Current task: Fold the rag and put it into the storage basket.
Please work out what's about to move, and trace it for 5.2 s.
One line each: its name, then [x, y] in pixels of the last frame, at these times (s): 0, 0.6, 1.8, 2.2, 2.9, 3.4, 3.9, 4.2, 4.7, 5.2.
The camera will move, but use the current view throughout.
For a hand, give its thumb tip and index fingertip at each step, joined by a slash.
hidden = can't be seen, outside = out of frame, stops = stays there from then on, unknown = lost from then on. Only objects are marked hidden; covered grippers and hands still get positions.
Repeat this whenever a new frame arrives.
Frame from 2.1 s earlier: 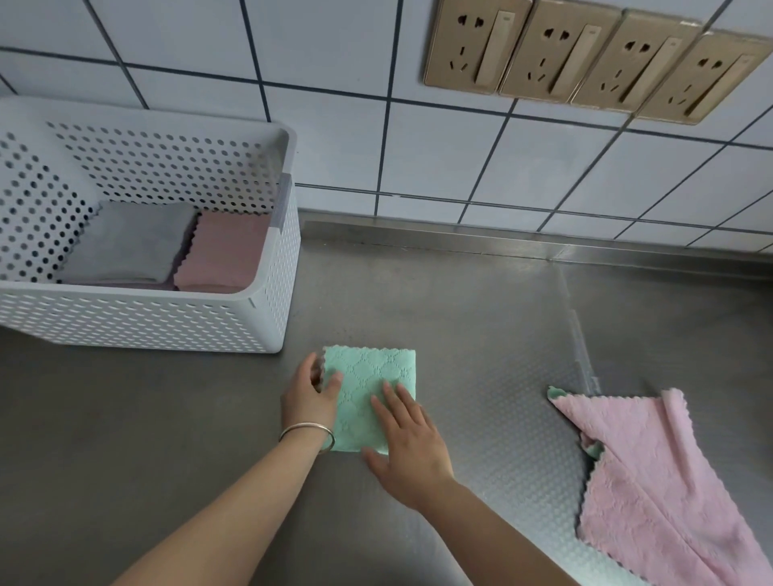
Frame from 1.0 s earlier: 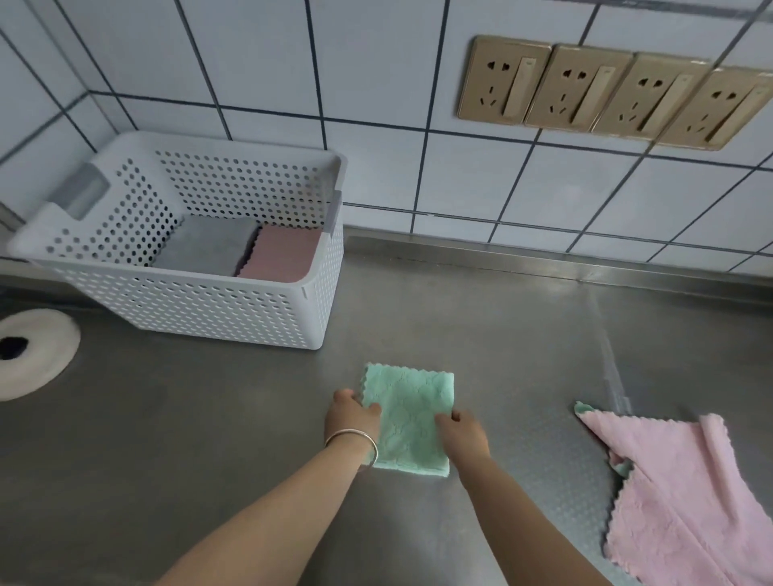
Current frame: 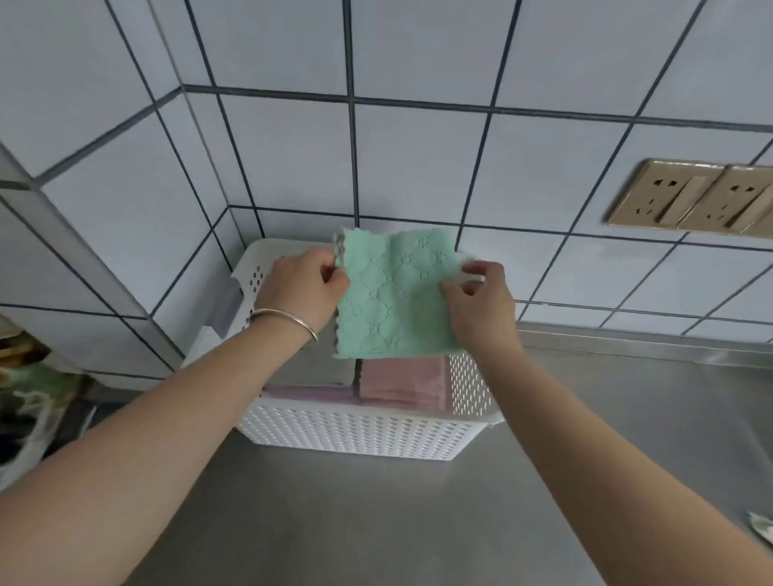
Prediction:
folded green rag: [396, 294] [404, 351] hidden hidden [411, 353] stops
pink and green two-sided rag: [762, 527] [762, 527] [762, 527] outside [651, 474] [564, 414] [554, 519] [541, 530] stops
left hand: [339, 263]/[338, 281] [368, 335]/[360, 338] outside outside [672, 409]/[667, 413] [594, 498]/[605, 474] outside [504, 441]/[514, 457] [495, 418]/[488, 432] [501, 420]/[489, 423]
right hand: [447, 277]/[456, 268] [443, 338]/[443, 337] outside outside outside outside outside [713, 493]/[717, 510] [701, 484]/[698, 493] [714, 486]/[716, 486]

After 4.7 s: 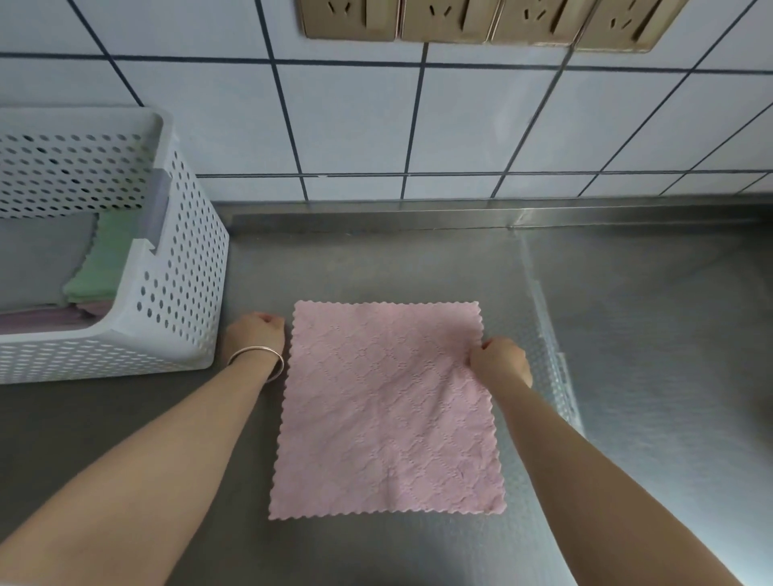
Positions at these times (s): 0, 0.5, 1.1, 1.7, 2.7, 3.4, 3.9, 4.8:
pink and green two-sided rag: [386, 407] [384, 405] [392, 418] [391, 419] [389, 406] [390, 406] [384, 407] [331, 411]
left hand: [274, 316]/[275, 331] [281, 317]/[272, 321] [328, 525]/[314, 458] [282, 477]/[300, 468] [293, 373]/[292, 388] [413, 435]/[400, 379] [435, 392]/[403, 340] [300, 394]/[301, 396]
right hand: [479, 349]/[482, 356] [484, 350]/[491, 348] [446, 497]/[461, 438] [501, 491]/[487, 482] [476, 371]/[476, 385] [476, 429]/[504, 416] [477, 421]/[481, 414] [368, 482]/[357, 397]

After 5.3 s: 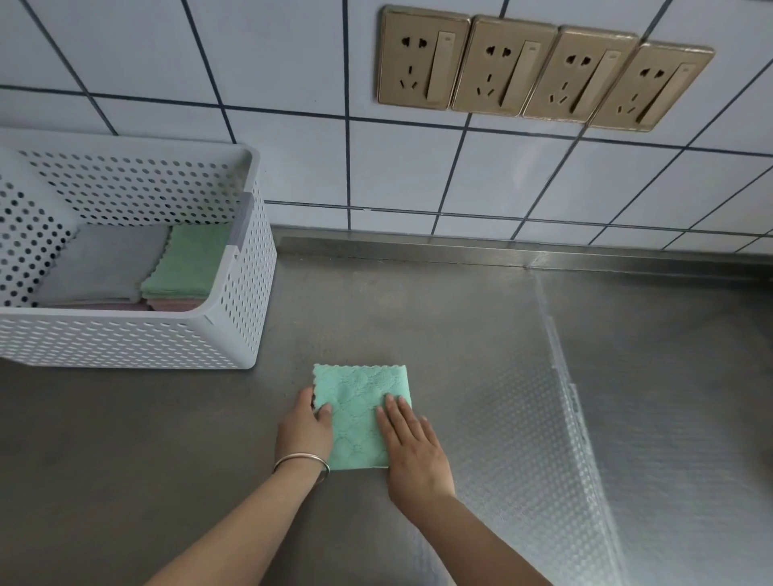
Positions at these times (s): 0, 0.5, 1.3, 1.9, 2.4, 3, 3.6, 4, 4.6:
pink and green two-sided rag: [360, 416] [364, 418] [362, 415] [308, 439] [14, 251] [118, 254] [130, 265] stops
left hand: [325, 404]/[313, 387] [359, 432]/[347, 391] [338, 417]/[309, 416] [249, 431]/[225, 425] outside [66, 251]/[67, 227] [93, 269]/[120, 242] [102, 275]/[130, 246] [141, 302]/[151, 246]
right hand: [384, 490]/[379, 411] [371, 418]/[381, 391] [399, 419]/[411, 406] [349, 422]/[339, 422] [57, 221]/[57, 234] [149, 243]/[136, 240] [135, 264]/[143, 278] [126, 258]/[127, 265] [228, 275]/[223, 282]

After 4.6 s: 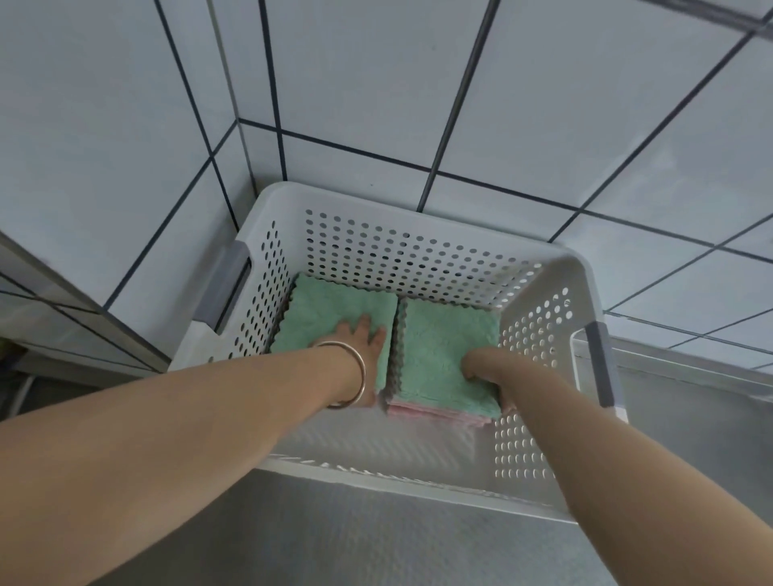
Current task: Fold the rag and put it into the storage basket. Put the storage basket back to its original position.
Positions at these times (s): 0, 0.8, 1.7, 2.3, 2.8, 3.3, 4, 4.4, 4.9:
folded green rag: [447, 356] [429, 358] [452, 371] [537, 453] outside hidden hidden hidden hidden
pink and green two-sided rag: [336, 326] [327, 325] [342, 350] [411, 431] outside hidden hidden hidden hidden
white perforated storage basket: [399, 356] [399, 356] [418, 381] [532, 515] hidden hidden hidden hidden hidden
left hand: [381, 393]/[384, 319] [404, 390]/[403, 314] [281, 276]/[258, 224] [319, 336]/[301, 383] outside outside unknown
right hand: [472, 373]/[465, 379] [440, 411]/[442, 318] [579, 326]/[595, 287] [707, 449]/[682, 443] outside unknown

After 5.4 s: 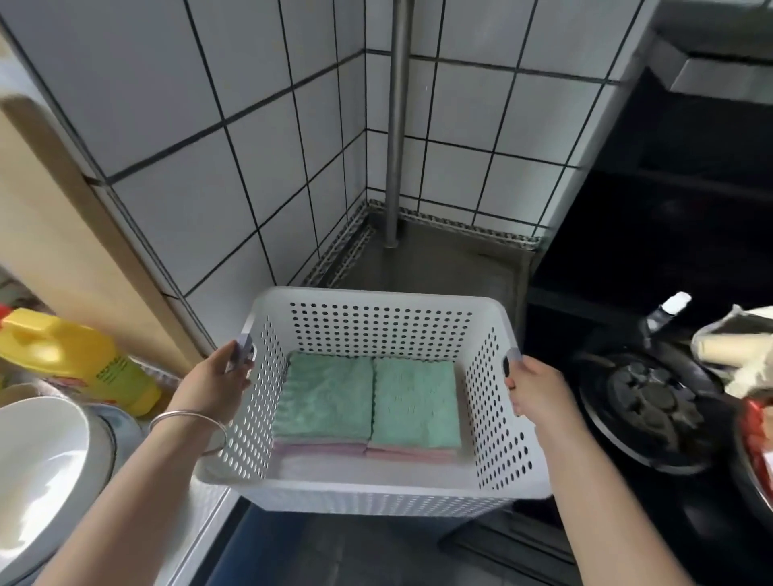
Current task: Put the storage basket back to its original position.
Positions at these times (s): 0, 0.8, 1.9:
folded green rag: [415, 404] [419, 363] [415, 301]
pink and green two-sided rag: [325, 398] [338, 376] [387, 344]
white perforated storage basket: [374, 402] [387, 373] [417, 319]
left hand: [241, 364]/[252, 358] [271, 350]/[266, 343] [401, 349]/[402, 370]
right hand: [514, 353]/[507, 376] [507, 327]/[521, 311] [491, 342]/[509, 294]

